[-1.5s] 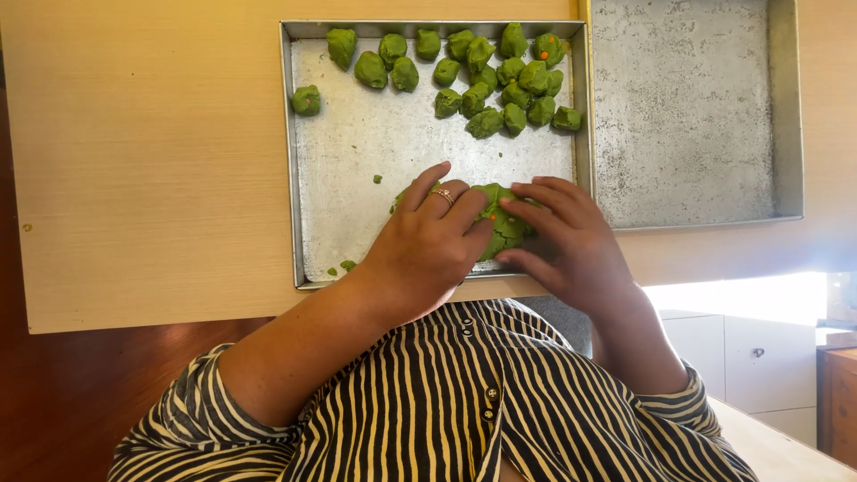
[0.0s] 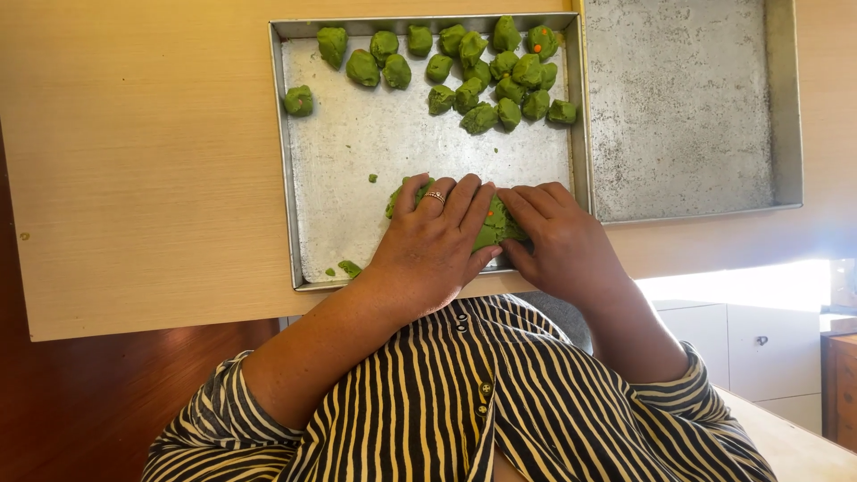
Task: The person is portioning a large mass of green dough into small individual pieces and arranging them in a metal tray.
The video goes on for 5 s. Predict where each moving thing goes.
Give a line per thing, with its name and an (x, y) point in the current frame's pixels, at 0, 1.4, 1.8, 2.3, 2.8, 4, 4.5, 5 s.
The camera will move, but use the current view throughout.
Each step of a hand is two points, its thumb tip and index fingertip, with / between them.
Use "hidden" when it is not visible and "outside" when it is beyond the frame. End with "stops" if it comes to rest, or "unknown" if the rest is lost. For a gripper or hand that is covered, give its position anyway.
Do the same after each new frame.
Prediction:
green dough portion: hidden (567, 232) (556, 206) (555, 209) (575, 235) (556, 197) (569, 225) (557, 196)
right hand: (503, 240)/(498, 192) (580, 173)/(559, 216) (613, 175)/(544, 183) (546, 203)/(544, 177) (616, 162)/(579, 221) (619, 165)/(549, 167) (562, 188)/(561, 199) (581, 178)/(549, 148)

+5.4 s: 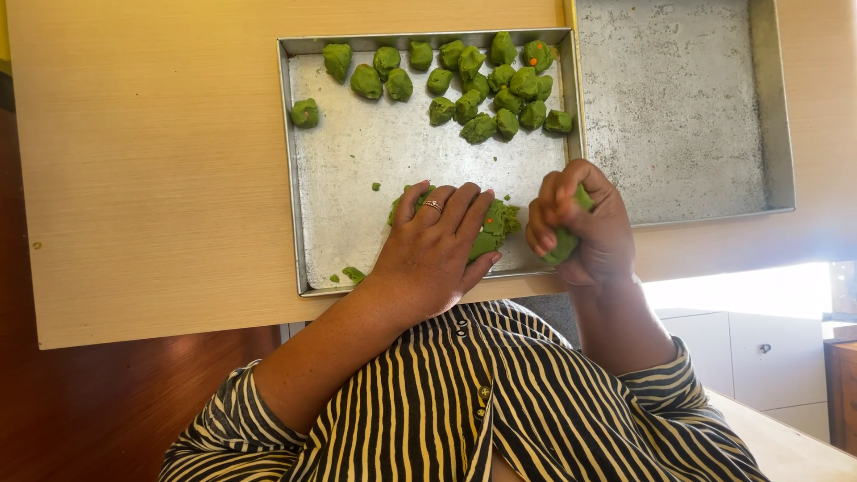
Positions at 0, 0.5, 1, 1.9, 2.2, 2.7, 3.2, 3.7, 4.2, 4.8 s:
large green dough mass: (475, 224) (482, 224) (462, 249) stops
green dough portion: (566, 230) (548, 190) (576, 225) (450, 198) (451, 214) (449, 216) (451, 213) (451, 218) (447, 215) (428, 212)
small green dough piece: hidden hidden hidden hidden hidden hidden (508, 193) (516, 193) (523, 193) (560, 185)
left hand: (497, 253)/(489, 199) (497, 252)/(489, 198) (509, 255)/(494, 179) (467, 215)/(452, 177) (481, 224)/(463, 198) (494, 228)/(477, 202) (476, 214)/(465, 191) (483, 221)/(480, 201) (464, 213)/(461, 197) (446, 209)/(437, 190)
right hand: (563, 201)/(566, 200) (568, 166)/(548, 137) (598, 163)/(562, 204) (512, 224)/(506, 181) (486, 237)/(486, 204) (491, 233)/(499, 216) (516, 205)/(508, 177) (491, 223)/(488, 211) (524, 204)/(524, 178) (559, 178)/(551, 172)

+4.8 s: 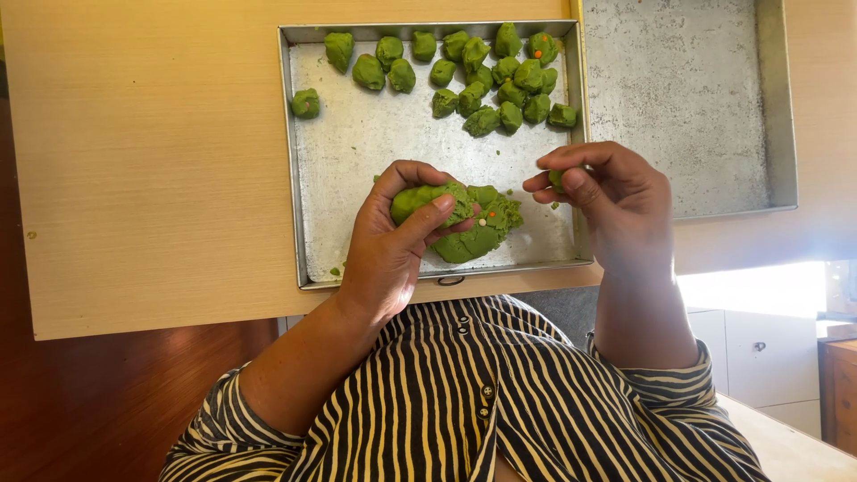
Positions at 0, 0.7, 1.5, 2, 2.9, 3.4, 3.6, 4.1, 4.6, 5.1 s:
green dough portion: (431, 205) (442, 209) (457, 214) (451, 212) (455, 199) (463, 211) (457, 211) (451, 206) (460, 202) (469, 212)
small green dough piece: (565, 179) (482, 81) (421, 66) stops
small green dough piece: hidden hidden hidden (515, 190) (450, 132) stops
small green dough piece: hidden hidden hidden hidden hidden hidden (500, 206) (522, 192) (503, 96) (455, 76)
left hand: (450, 202)/(440, 183) (460, 218)/(453, 173) (478, 222)/(479, 196) (469, 211)/(470, 188) (461, 213)/(462, 180) (474, 221)/(477, 195) (472, 211)/(477, 188) (456, 206)/(463, 183) (459, 212)/(462, 185) (471, 222)/(473, 194)
right hand: (564, 172)/(556, 165) (508, 151)/(520, 77) (479, 227)/(483, 208) (543, 176)/(504, 165) (485, 208)/(474, 158) (478, 222)/(480, 202) (487, 221)/(491, 192) (525, 206)/(516, 173) (522, 127)/(522, 67) (476, 229)/(471, 195)

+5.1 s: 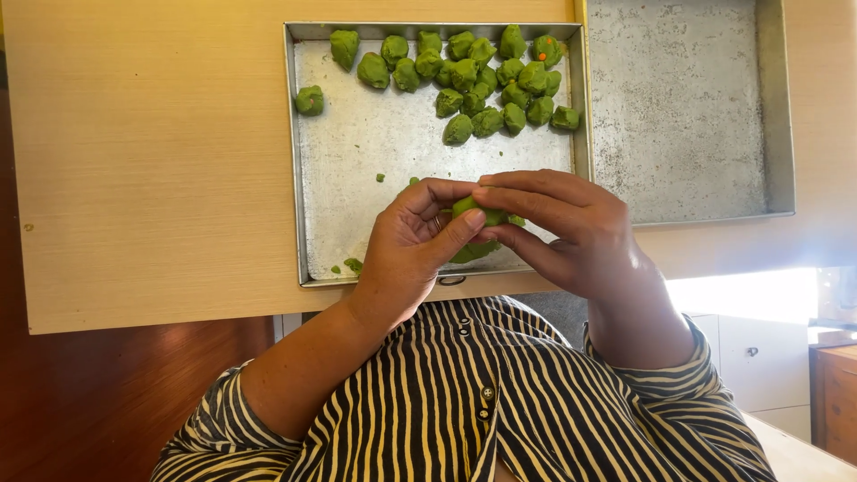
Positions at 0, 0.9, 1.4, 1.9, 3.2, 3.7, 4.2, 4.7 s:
large green dough mass: (471, 249) (471, 249) (471, 249) (471, 249) (471, 249) (471, 249) (470, 222) (454, 222)
green dough portion: (475, 212) (470, 201) (468, 204) (446, 201) (310, 88) (319, 48) stops
small green dough piece: hidden (526, 177) (498, 204) (527, 187) (418, 110) (344, 99) stops
left hand: (477, 222)/(479, 194) (449, 189)/(477, 169) (473, 209)/(481, 184) (457, 202)/(471, 191) (345, 110)/(294, 41) (485, 260)/(467, 168) (482, 236)/(468, 193) (470, 236)/(465, 191)
right hand: (482, 229)/(479, 195) (546, 181)/(519, 152) (482, 226)/(486, 199) (520, 198)/(512, 170) (452, 135)/(434, 64) (484, 261)/(464, 181) (482, 246)/(481, 202) (526, 234)/(531, 196)

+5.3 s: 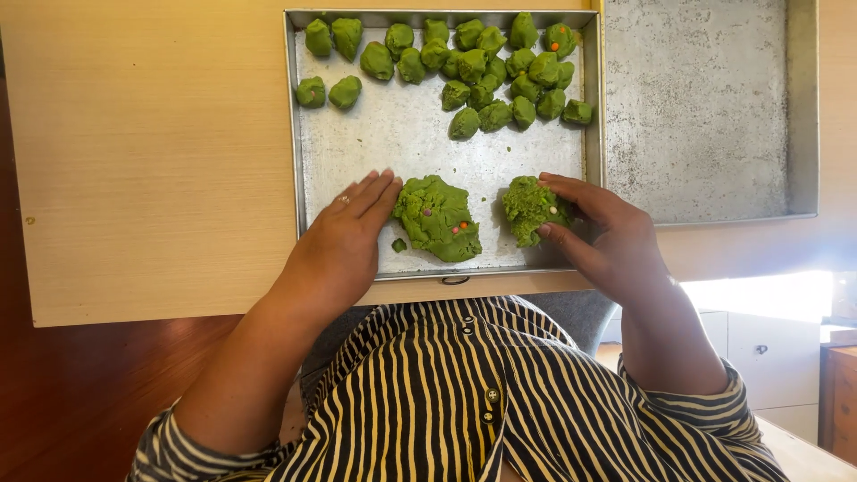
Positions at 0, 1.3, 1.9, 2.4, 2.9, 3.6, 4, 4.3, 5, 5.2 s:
green dough chunk: (534, 209) (527, 211) (525, 211) (526, 210) (526, 209) (534, 205) (526, 203) (496, 209) stops
green dough scrap: (350, 267) (350, 267) (377, 249) (386, 237) (379, 221) hidden hidden hidden hidden hidden
left hand: (368, 223)/(398, 186) (331, 267)/(325, 261) (379, 233)/(373, 225) (400, 242)/(383, 209) (388, 221)/(386, 209) (442, 226)/(449, 223) (509, 245)/(497, 156) (507, 203)/(513, 158) (479, 187)/(497, 156) (476, 191)/(497, 169)
right hand: (540, 225)/(551, 186) (535, 230)/(533, 191) (535, 230)/(532, 190) (534, 229)/(531, 191) (535, 227)/(530, 189) (540, 219)/(548, 183) (527, 238)/(543, 180) (511, 255)/(508, 188) (511, 258)/(517, 170) (475, 258)/(503, 169)

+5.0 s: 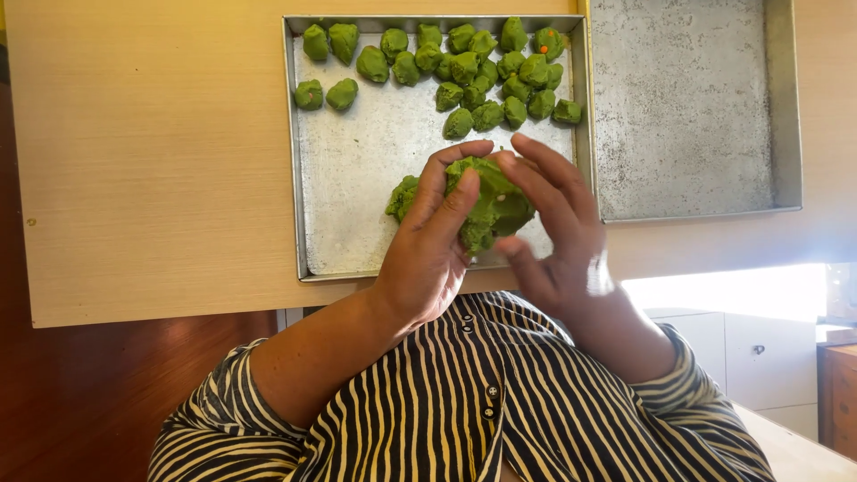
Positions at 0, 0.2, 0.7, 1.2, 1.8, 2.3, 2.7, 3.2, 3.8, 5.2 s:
green dough chunk: (487, 201) (487, 203) (472, 203) (459, 207) (384, 186) (369, 172) (350, 193) (358, 203) (371, 210) (495, 221)
green dough piece with white bead: hidden hidden hidden (588, 183) (576, 205) (473, 205) (539, 166) (531, 150) (540, 182) hidden
left hand: (471, 179)/(488, 149) (469, 184)/(489, 163) (468, 196)/(483, 182) (450, 171)/(466, 166) (399, 149)/(412, 183) (334, 144)/(370, 117) (297, 149)/(357, 155) (340, 150)/(366, 183) (367, 160)/(388, 179) (439, 198)/(489, 184)
right hand: (503, 244)/(508, 161) (468, 247)/(494, 161) (488, 206)/(489, 197) (638, 143)/(593, 148) (560, 166)/(556, 207) (487, 220)/(469, 183) (528, 184)/(525, 142) (519, 167)/(523, 131) (539, 192)/(537, 170) (512, 253)/(520, 201)

